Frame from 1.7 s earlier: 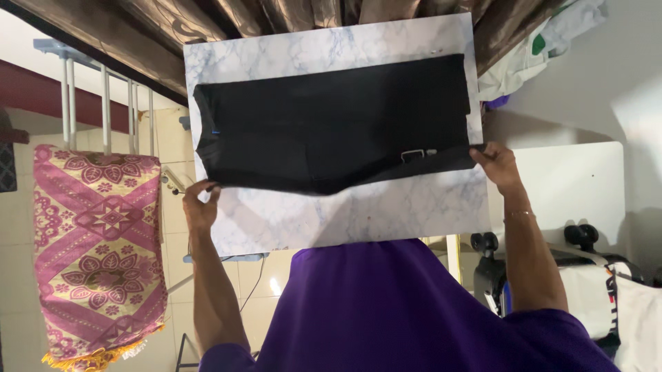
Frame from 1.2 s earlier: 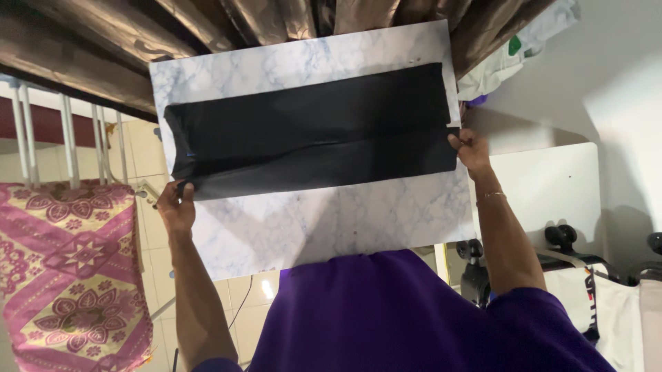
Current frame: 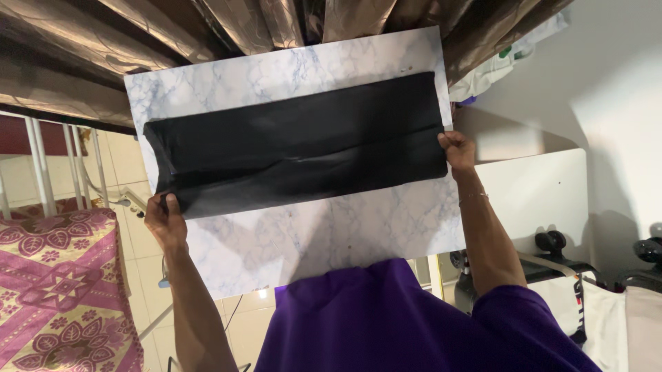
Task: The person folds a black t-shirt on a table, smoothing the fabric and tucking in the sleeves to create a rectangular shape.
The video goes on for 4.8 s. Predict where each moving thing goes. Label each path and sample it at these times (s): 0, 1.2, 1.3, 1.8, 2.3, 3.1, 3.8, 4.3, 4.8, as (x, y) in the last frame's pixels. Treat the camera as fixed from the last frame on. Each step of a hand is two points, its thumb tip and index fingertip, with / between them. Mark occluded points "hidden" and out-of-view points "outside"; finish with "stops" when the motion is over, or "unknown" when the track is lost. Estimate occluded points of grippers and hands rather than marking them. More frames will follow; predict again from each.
left hand: (171, 196)/(170, 196) (253, 190)/(242, 172) (275, 187)/(263, 167) stops
right hand: (439, 134)/(441, 133) (345, 172)/(342, 161) (313, 185)/(307, 164) (379, 170)/(384, 145) (344, 188)/(339, 163) (381, 166)/(390, 141) (418, 135)/(455, 119) (392, 144)/(404, 123) (399, 149)/(414, 127)

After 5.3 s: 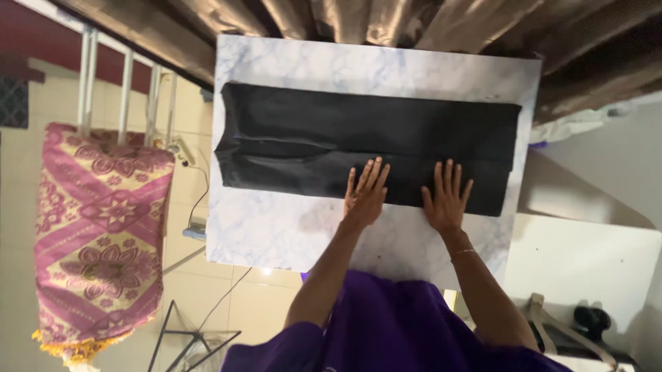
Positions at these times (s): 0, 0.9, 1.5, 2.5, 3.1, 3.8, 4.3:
left hand: (385, 190)/(385, 166) (250, 165)/(238, 145) (273, 179)/(265, 156) (264, 180)/(253, 156) (304, 177)/(294, 156) (263, 171)/(250, 150) (264, 166)/(253, 144)
right hand: (423, 188)/(440, 164) (425, 188)/(442, 164) (425, 188)/(442, 164) (425, 190)/(442, 166) (419, 187)/(437, 164) (376, 192)/(380, 167) (348, 181)/(345, 160)

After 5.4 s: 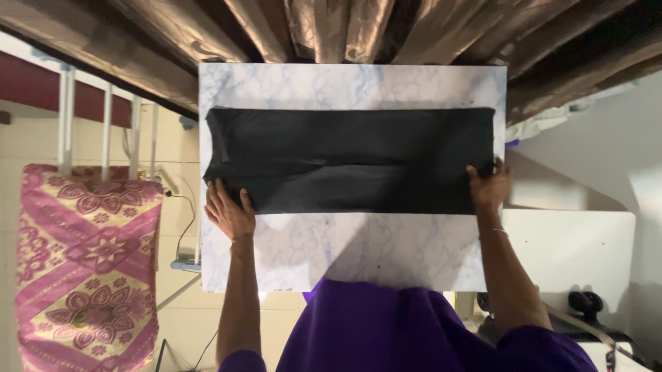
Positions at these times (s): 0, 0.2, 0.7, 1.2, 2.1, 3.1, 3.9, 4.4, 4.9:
black t-shirt: (350, 161) (354, 163) (350, 164) (351, 174) (355, 193) (383, 193) (368, 199) (348, 197) (322, 192)
left hand: (244, 189)/(217, 179) (237, 196)/(208, 190) (227, 198)/(217, 204) (227, 209)/(223, 215) (365, 213)/(367, 205) (486, 200)/(471, 195) (471, 215)/(459, 203) (414, 210)/(401, 197) (339, 208)/(337, 203)
right hand: (466, 169)/(500, 159) (470, 164)/(495, 159) (468, 182)/(476, 182) (468, 199)/(476, 203) (499, 216)/(481, 209) (537, 195)/(492, 199) (492, 173)/(489, 145) (435, 151)/(433, 141) (355, 138)/(357, 137)

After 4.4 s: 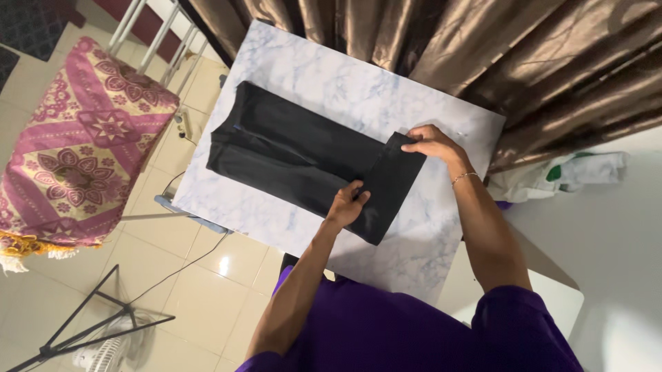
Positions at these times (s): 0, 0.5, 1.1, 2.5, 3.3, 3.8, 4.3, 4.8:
black t-shirt: (316, 163) (293, 147) (266, 135) (259, 133) (278, 143) (296, 143) (332, 147) (341, 157)
left hand: (368, 193)/(363, 182) (303, 165)/(303, 163) (246, 135)/(251, 136) (202, 156)/(197, 152) (211, 165)/(203, 168) (229, 148)/(220, 143) (279, 118)/(275, 110) (308, 112)/(306, 107)
right hand: (405, 150)/(407, 143) (336, 109)/(340, 110) (276, 85)/(280, 88) (260, 86)/(268, 88) (348, 129)/(352, 128) (371, 158)/(375, 156) (385, 199)/(390, 198) (366, 229)/(370, 230)

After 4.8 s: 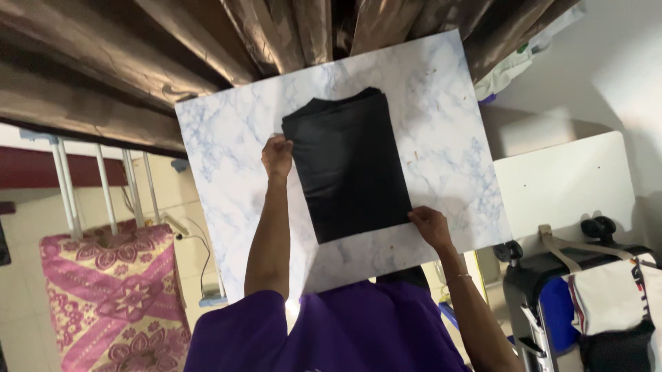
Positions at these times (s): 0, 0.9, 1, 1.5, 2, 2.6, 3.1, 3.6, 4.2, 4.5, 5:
black t-shirt: (346, 165) (357, 174) (358, 176) (357, 185) (358, 187) (355, 182) (352, 179) (351, 176) (350, 177) stops
left hand: (290, 144)/(284, 141) (329, 248)/(321, 246) (329, 250)/(324, 247) (323, 257)/(319, 256) (320, 262)/(314, 255) (354, 233)/(343, 214) (359, 239)/(345, 220) (363, 220)/(353, 201) (356, 213)/(346, 193) (328, 205)/(312, 188) (340, 196)/(337, 176)
right hand: (411, 214)/(414, 212) (416, 227)/(416, 224) (417, 228)/(417, 227) (418, 235)/(420, 238) (418, 231)/(428, 229) (367, 238)/(364, 214) (366, 236)/(363, 211) (366, 236)/(366, 208) (364, 236)/(365, 208) stops

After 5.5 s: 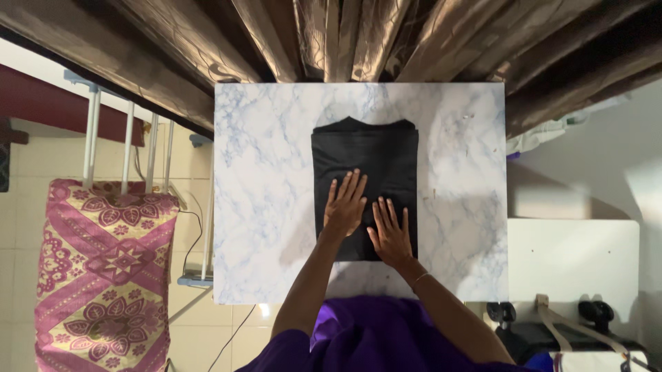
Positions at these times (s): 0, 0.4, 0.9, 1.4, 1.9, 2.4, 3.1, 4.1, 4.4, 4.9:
left hand: (364, 199)/(364, 176) (348, 167)/(338, 146) (334, 147)/(317, 127) (350, 151)/(346, 130) (342, 177)/(337, 152) (340, 174)/(336, 150) (340, 175)/(336, 151) (340, 172)/(336, 150) (346, 173)/(340, 150) (348, 150)/(343, 126)
right hand: (369, 227)/(376, 203) (369, 226)/(376, 200) (367, 222)/(373, 197) (366, 221)/(372, 197) (355, 200)/(358, 175) (372, 150)/(383, 123) (381, 144)/(390, 119) (366, 158)/(380, 132) (360, 156)/(371, 128) (362, 152)/(371, 129)

